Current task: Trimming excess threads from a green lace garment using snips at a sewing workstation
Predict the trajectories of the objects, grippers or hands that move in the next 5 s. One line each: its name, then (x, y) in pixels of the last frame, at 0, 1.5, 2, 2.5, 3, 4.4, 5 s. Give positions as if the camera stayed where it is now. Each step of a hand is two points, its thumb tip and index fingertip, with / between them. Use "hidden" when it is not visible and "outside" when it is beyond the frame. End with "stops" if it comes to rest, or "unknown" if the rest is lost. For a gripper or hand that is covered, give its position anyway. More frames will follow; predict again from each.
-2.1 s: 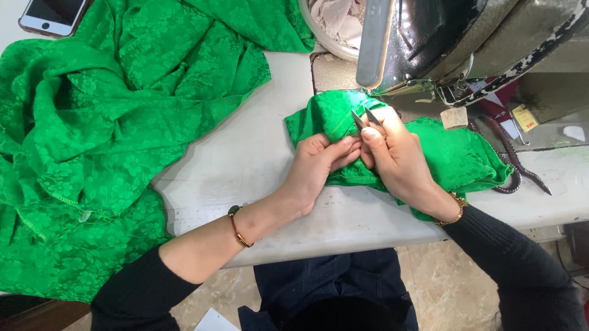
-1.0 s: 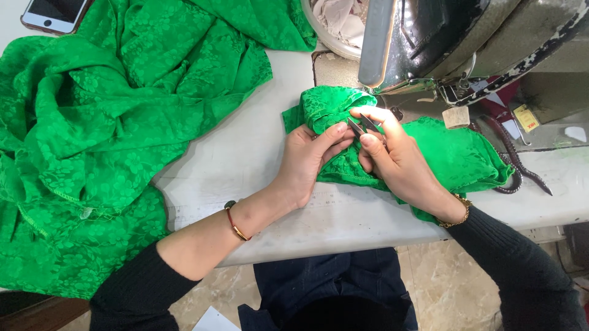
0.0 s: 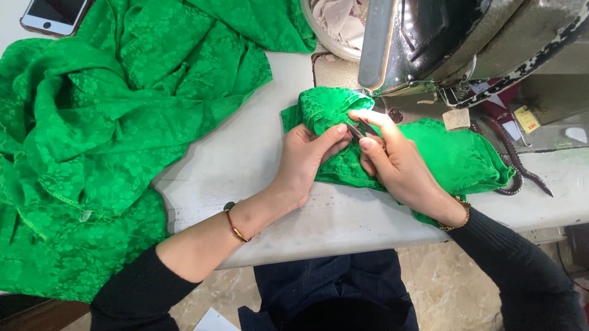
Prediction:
small green lace garment piece: (348, 164) (359, 166) (354, 160) (359, 161) (361, 160) (348, 164) (349, 164)
metal thread snips: (365, 134) (389, 131) (388, 134) (387, 131) (390, 129) (363, 133) (364, 133)
left hand: (346, 128)/(346, 127) (356, 145)/(354, 146) (346, 127)/(350, 129) (348, 136)/(341, 97) (345, 131)/(348, 127) (340, 126)/(345, 123) (341, 128)/(343, 128)
right hand: (366, 138)/(354, 115) (363, 134)/(367, 137) (371, 137)/(377, 119) (371, 130)/(382, 151) (377, 126)/(378, 122) (362, 139)/(345, 114) (363, 138)/(346, 118)

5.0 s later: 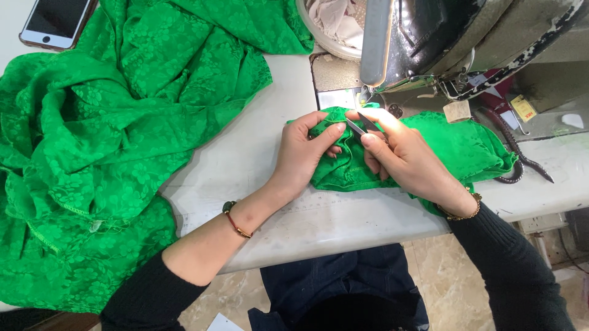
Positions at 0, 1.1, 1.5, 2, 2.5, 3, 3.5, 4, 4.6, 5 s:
metal thread snips: (366, 130) (370, 128) (360, 134) (362, 132) (395, 137) (389, 146) (407, 142) (391, 159) (386, 157) (366, 163)
left hand: (343, 126)/(345, 126) (345, 131)/(340, 131) (346, 131)/(342, 135) (349, 136)/(343, 140) (347, 138)/(347, 140) (352, 132)/(353, 139) (356, 136)/(363, 151) (337, 133)/(344, 145) (344, 142)/(341, 145) (340, 131)/(349, 139)
right hand: (365, 135)/(347, 116) (370, 136)/(368, 122) (358, 139)/(358, 125) (356, 138)/(362, 134) (364, 139)/(373, 115) (365, 131)/(373, 135) (374, 137)/(376, 141) (370, 174)/(369, 175) (370, 132)/(372, 137) (369, 138)/(355, 143)

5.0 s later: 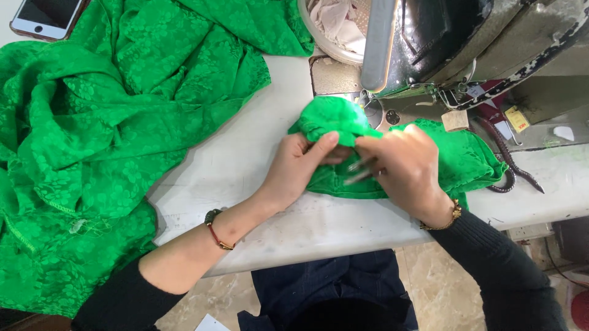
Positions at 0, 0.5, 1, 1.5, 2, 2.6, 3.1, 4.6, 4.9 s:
small green lace garment piece: (350, 175) (346, 164) (343, 165) (343, 166) (342, 165) (346, 163) (347, 161) (343, 164) (340, 165)
metal thread snips: (365, 168) (373, 139) (359, 142) (359, 142) (358, 141) (372, 138) (393, 147) (370, 140) (357, 142)
left hand: (340, 135)/(349, 143) (333, 135)/(333, 141) (336, 135)/(334, 141) (337, 135)/(335, 141) (336, 135)/(334, 140) (336, 133)/(335, 133) (332, 131)/(331, 131) (332, 131)/(334, 126) (333, 130)/(333, 126)
right hand: (369, 142)/(355, 148) (368, 143)/(355, 124) (359, 149)/(345, 123) (361, 146)/(346, 123) (360, 148)/(343, 123) (373, 143)/(358, 117) (364, 146)/(367, 117) (369, 145)/(355, 128) (358, 148)/(344, 124)

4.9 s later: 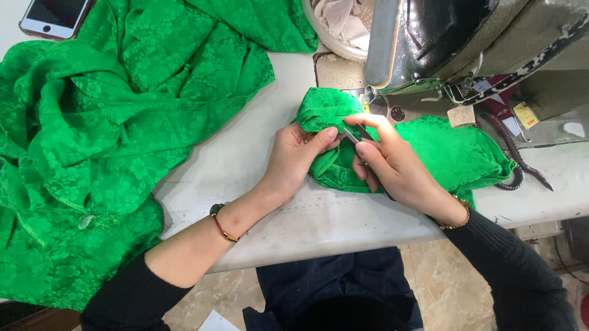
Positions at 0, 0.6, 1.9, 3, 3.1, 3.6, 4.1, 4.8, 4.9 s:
metal thread snips: (362, 139) (367, 138) (364, 139) (368, 135) (370, 134) (376, 127) (362, 140) stops
left hand: (337, 127)/(338, 123) (328, 128)/(331, 119) (323, 132)/(326, 128) (328, 134)/(338, 126) (331, 136)/(342, 128) (339, 138)/(343, 132) (340, 134)/(339, 129) stops
right hand: (363, 145)/(349, 120) (366, 142)/(353, 118) (362, 142)/(349, 116) (368, 137)/(354, 116) (371, 136)/(356, 120) (377, 131)/(366, 135) (363, 143)/(350, 118) stops

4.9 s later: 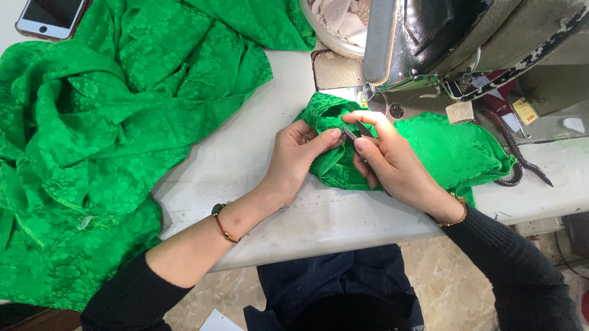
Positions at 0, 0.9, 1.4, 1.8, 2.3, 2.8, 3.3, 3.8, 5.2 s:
metal thread snips: (360, 136) (361, 137) (359, 139) (360, 137) (366, 131) (358, 139) (357, 140) (360, 138) (373, 130)
left hand: (338, 134)/(335, 128) (343, 134)/(338, 130) (338, 134)/(335, 129) (343, 136)/(339, 130) (351, 142)/(346, 137) (343, 135)/(339, 131) (344, 134)/(336, 135) (349, 135)/(343, 132) (345, 137)/(342, 133)

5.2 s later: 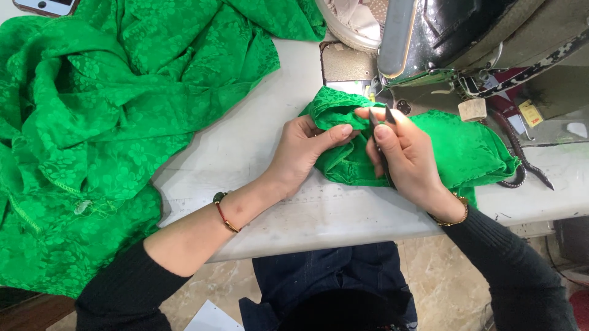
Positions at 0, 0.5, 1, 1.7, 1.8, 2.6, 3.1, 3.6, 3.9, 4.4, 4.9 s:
metal thread snips: (382, 124) (392, 128) (386, 130) (373, 126) (373, 123) (366, 131) (366, 130) (367, 130) (368, 129) (373, 125) (366, 132)
left hand: (353, 130)/(350, 126) (358, 138)/(353, 133) (336, 128)/(337, 116) (350, 124)/(352, 123) (347, 122)/(350, 120) (346, 122)/(348, 119) (346, 122)/(346, 119) (349, 124)/(349, 120) (351, 126)/(351, 122) (347, 123)/(348, 118) (349, 123)/(349, 116)
right hand: (378, 128)/(362, 115) (369, 129)/(368, 137) (365, 134)/(368, 116) (367, 131)/(363, 100) (373, 130)/(364, 100) (366, 140)/(355, 110) (366, 137)/(355, 110) (368, 136)/(355, 114) (369, 134)/(356, 119) (374, 131)/(363, 108) (366, 137)/(353, 111)

